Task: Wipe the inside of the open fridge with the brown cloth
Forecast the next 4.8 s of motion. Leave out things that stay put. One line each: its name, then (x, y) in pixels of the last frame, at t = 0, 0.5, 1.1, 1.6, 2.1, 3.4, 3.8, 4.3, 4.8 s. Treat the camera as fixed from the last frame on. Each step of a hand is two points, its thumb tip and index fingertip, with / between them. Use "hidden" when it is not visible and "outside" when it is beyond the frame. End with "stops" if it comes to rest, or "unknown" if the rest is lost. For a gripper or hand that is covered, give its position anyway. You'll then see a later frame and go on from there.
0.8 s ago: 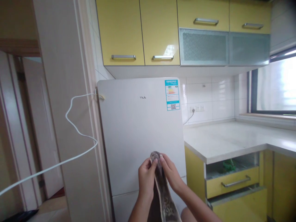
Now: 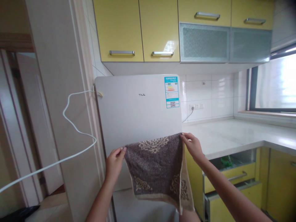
brown patterned cloth: (156, 170) (157, 172) (157, 172) (156, 172) (157, 174) (158, 195) (147, 187) (153, 181) (156, 194)
left hand: (127, 148)/(127, 151) (128, 151)/(128, 150) (128, 150)/(127, 148) (128, 151)/(126, 148) (126, 150)/(125, 147) (153, 165)/(149, 158) (143, 160)/(141, 158) (133, 151)/(138, 151) (145, 190)/(147, 177)
right hand: (180, 135)/(180, 136) (183, 138)/(179, 138) (184, 140)/(182, 144) (183, 141)/(180, 142) (181, 140)/(180, 138) (153, 163)/(147, 162) (164, 170)/(159, 167) (159, 146)/(159, 147) (167, 161)/(157, 173)

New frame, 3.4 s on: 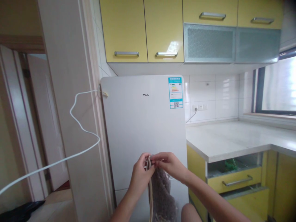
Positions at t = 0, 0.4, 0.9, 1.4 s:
brown patterned cloth: (161, 194) (150, 186) (156, 180) (159, 193)
left hand: (156, 164)/(152, 158) (146, 159)/(144, 157) (137, 149)/(141, 150) (148, 189)/(149, 176)
right hand: (156, 162)/(151, 161) (167, 170)/(162, 166) (162, 145)/(162, 146) (170, 161)/(160, 173)

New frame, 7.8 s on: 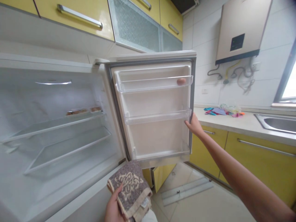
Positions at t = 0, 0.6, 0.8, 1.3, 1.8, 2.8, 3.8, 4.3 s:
brown patterned cloth: (130, 190) (141, 183) (138, 184) (136, 187) (134, 179) (139, 170) (156, 162) (160, 163)
left hand: (127, 187)/(129, 182) (138, 179)/(142, 172) (138, 178)/(143, 171) (128, 177)/(135, 169) (122, 182)/(128, 172) (141, 182)/(135, 168) (152, 173)/(152, 157) (162, 171)/(159, 161)
right hand: (185, 120)/(190, 111) (152, 181)/(150, 163) (145, 182)/(142, 165) (153, 213)/(140, 173) (149, 194)/(140, 163) (143, 180)/(137, 163) (160, 160)/(160, 156) (177, 156)/(174, 152)

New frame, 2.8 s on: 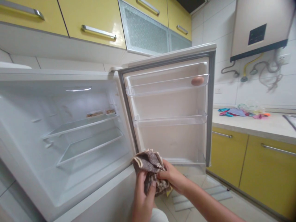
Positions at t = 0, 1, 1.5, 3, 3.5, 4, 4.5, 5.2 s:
brown patterned cloth: (151, 170) (167, 163) (171, 165) (162, 165) (195, 168) (196, 169) (161, 165) (173, 167)
left hand: (154, 181)/(147, 167) (163, 173)/(163, 158) (173, 173)/(170, 162) (162, 169)/(158, 163) (198, 172)/(190, 165) (202, 175)/(190, 168) (160, 169)/(157, 165) (173, 171)/(171, 164)
right hand: (156, 178)/(149, 163) (171, 162)/(171, 157) (189, 158)/(185, 155) (204, 164)/(200, 162) (211, 167)/(206, 161) (210, 170)/(201, 160) (210, 170)/(200, 158) (211, 169)/(199, 156)

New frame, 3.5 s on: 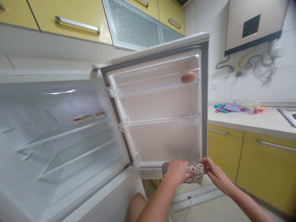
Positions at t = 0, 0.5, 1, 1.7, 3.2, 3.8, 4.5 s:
brown patterned cloth: (191, 172) (191, 174) (154, 171) (167, 172) (148, 170) (149, 166) (176, 166)
left hand: (194, 177)/(186, 169) (197, 181)/(185, 172) (153, 176)/(150, 171) (168, 177)/(165, 169) (145, 181)/(146, 166) (145, 162)/(148, 160) (171, 167)/(173, 164)
right hand: (207, 171)/(201, 164) (206, 173)/(196, 162) (206, 173)/(195, 160) stops

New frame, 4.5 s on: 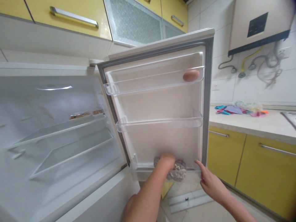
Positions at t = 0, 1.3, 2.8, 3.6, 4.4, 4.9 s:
brown patterned cloth: (175, 169) (181, 169) (146, 155) (166, 139) (183, 142) (183, 149)
white upper fridge door: (156, 110) (160, 111) (164, 112) (164, 113) (158, 112) (160, 111)
left hand: (170, 170)/(171, 166) (179, 171)/(177, 166) (145, 160)/(150, 158) (166, 142)/(170, 139) (187, 152)/(188, 152) (187, 153)/(188, 153)
right hand: (206, 181)/(196, 162) (206, 182)/(197, 162) (204, 180)/(197, 163) (205, 185)/(198, 167) (198, 177)/(197, 169) (197, 178)/(196, 169)

